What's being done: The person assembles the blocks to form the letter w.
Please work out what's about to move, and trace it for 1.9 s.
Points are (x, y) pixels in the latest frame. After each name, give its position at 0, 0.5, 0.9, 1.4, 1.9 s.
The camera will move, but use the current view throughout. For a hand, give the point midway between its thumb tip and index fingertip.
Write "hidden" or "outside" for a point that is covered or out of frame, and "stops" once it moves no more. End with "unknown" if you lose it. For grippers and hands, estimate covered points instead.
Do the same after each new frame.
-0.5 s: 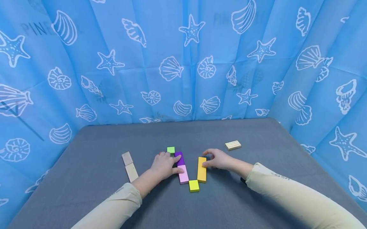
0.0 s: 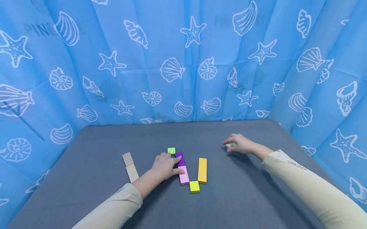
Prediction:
striped wooden block: (232, 146) (234, 146) (235, 149) (221, 148) (207, 149)
right hand: (228, 148) (234, 146) (235, 148) (225, 146) (212, 145)

